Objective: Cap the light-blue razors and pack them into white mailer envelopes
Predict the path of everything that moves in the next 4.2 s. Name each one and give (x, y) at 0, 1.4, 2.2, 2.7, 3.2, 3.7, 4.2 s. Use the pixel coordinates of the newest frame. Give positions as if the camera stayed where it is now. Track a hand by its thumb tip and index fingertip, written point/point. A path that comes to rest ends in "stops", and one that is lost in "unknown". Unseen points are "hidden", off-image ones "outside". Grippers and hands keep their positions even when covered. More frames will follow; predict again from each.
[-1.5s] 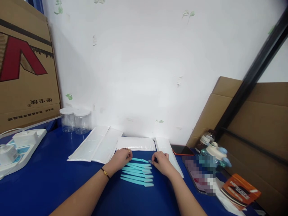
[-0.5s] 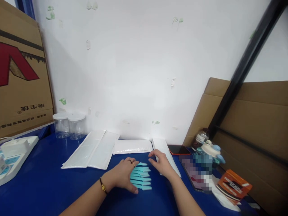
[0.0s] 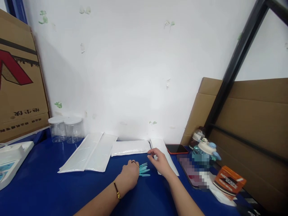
bunch of light-blue razors: (142, 170) (143, 160) (179, 152) (172, 130) (154, 137) hidden hidden
white bubble mailer envelope: (131, 148) (131, 148) (141, 139) (141, 162) (136, 170) (136, 168) (140, 173)
left hand: (133, 177)/(137, 167) (148, 170)/(151, 161) (142, 145)/(142, 137) (139, 165)/(152, 160) (134, 166)/(150, 158) (127, 160)/(151, 162) (142, 165)/(148, 166)
right hand: (149, 156)/(148, 154) (134, 162)/(135, 163) (182, 140)/(180, 143) (175, 115)/(171, 119) (147, 131)/(145, 129) (153, 131)/(151, 133) (165, 137)/(153, 136)

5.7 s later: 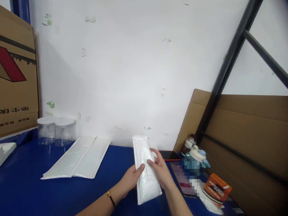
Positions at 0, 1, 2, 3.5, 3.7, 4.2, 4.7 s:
white bubble mailer envelope: (146, 170) (151, 160) (155, 160) (166, 189) (169, 163) (161, 162) (163, 165)
white bubble mailer envelope: (92, 158) (93, 158) (99, 161) (99, 158) stops
left hand: (145, 163)/(148, 166) (99, 164)/(97, 149) (114, 156)/(113, 145) (150, 146)/(144, 151) (152, 134)/(148, 139) (147, 146)/(145, 142) (104, 167)/(107, 152)
right hand: (151, 159)/(152, 149) (151, 156)/(150, 152) (159, 157)/(158, 157) (161, 147)/(160, 151) (167, 160)/(162, 150) (162, 161)/(160, 157) (157, 159)/(155, 154)

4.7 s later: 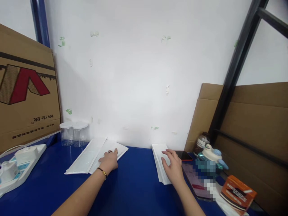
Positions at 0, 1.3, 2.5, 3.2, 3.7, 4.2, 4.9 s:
white bubble mailer envelope: (109, 156) (128, 155) (122, 153) (143, 140) (144, 144) (138, 147) (108, 145)
bunch of light-blue razors: hidden hidden hidden (144, 170) (145, 171) (144, 166) (142, 161)
left hand: (115, 166)/(117, 152) (119, 153)/(114, 135) (120, 146)/(108, 128) (152, 141)/(137, 117) (151, 156)/(148, 137) (144, 152)/(141, 147) (113, 141)/(116, 138)
right hand: (164, 158)/(162, 153) (147, 156)/(142, 154) unknown

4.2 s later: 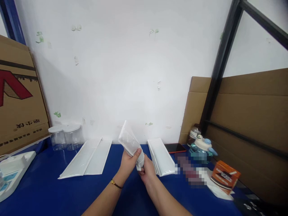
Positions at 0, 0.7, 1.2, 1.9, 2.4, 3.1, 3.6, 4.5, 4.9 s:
white bubble mailer envelope: (131, 144) (102, 145) (122, 137) (75, 146) (102, 154) (113, 151) (118, 150) (105, 132) (120, 154)
bunch of light-blue razors: (139, 162) (137, 157) (141, 158) (129, 171) (126, 179) (128, 179) stops
light-blue razor: hidden hidden hidden hidden hidden hidden hidden (134, 160) (138, 167)
left hand: (139, 149)/(136, 144) (107, 141)/(110, 137) (132, 144)/(129, 139) (86, 143)/(89, 139) (99, 147)/(107, 142) (116, 148)/(119, 143) (119, 147)/(121, 140) (108, 135)/(109, 131) (122, 154)/(122, 156)
right hand: (142, 152)/(141, 158) (141, 153)/(142, 161) (138, 157)/(138, 162) (140, 155)/(143, 163) (136, 161)/(137, 164) (127, 166)/(127, 161) (135, 162)/(135, 157) (145, 162)/(147, 163) (143, 167)/(144, 167)

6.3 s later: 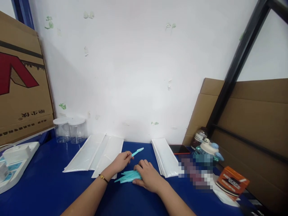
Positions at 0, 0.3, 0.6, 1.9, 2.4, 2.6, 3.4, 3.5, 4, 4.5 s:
bunch of light-blue razors: (130, 176) (138, 182) stops
light-blue razor: (136, 152) (138, 155) (140, 160) (140, 162) (140, 162) (140, 162) hidden hidden hidden hidden
left hand: (132, 155)/(133, 160) (133, 156)/(134, 160) (135, 159)/(137, 162) (134, 166)/(135, 167) (138, 176)/(137, 172) (136, 171)/(136, 171) (136, 172)/(136, 171) (136, 170)/(135, 170) (132, 165)/(133, 167) (136, 175)/(135, 170)
right hand: (133, 183)/(134, 171) (143, 162)/(143, 157) (146, 160)/(145, 162) (152, 164)/(153, 167) (145, 176)/(145, 173) (146, 172)/(146, 171) (150, 174)/(151, 173) (150, 172)/(151, 172) (152, 170)/(154, 171) (149, 173)/(150, 174)

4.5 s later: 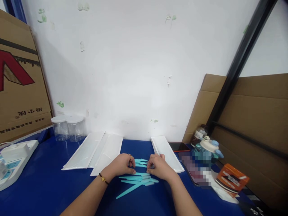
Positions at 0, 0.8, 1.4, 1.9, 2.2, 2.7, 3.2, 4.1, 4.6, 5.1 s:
light-blue razor: (140, 174) (136, 157) hidden hidden hidden hidden hidden hidden hidden hidden
light-blue razor: hidden (135, 176) (140, 174) (136, 157) hidden hidden hidden hidden hidden hidden
light-blue razor: hidden hidden hidden (141, 179) (141, 179) (140, 170) (137, 158) hidden hidden hidden
light-blue razor: hidden hidden hidden hidden hidden (140, 177) (140, 177) (141, 164) (135, 158) hidden
light-blue razor: hidden hidden hidden hidden hidden (136, 183) (136, 183) (136, 183) (136, 183) (141, 175)
left hand: (135, 173)/(134, 168) (130, 156)/(131, 157) (135, 178)/(134, 173) (129, 157)/(130, 157) (132, 161)/(132, 159) (135, 171)/(135, 172) (132, 157)/(132, 157) (137, 161)/(136, 164) (133, 159)/(134, 157) (133, 174)/(135, 176)
right hand: (148, 171)/(149, 171) (153, 156)/(153, 159) (147, 177)/(148, 173) (154, 159)/(153, 161) (146, 175)/(146, 172) (144, 174)/(147, 171) (152, 163)/(151, 162) (149, 166)/(149, 166) (150, 167)/(150, 165) (150, 175)/(149, 177)

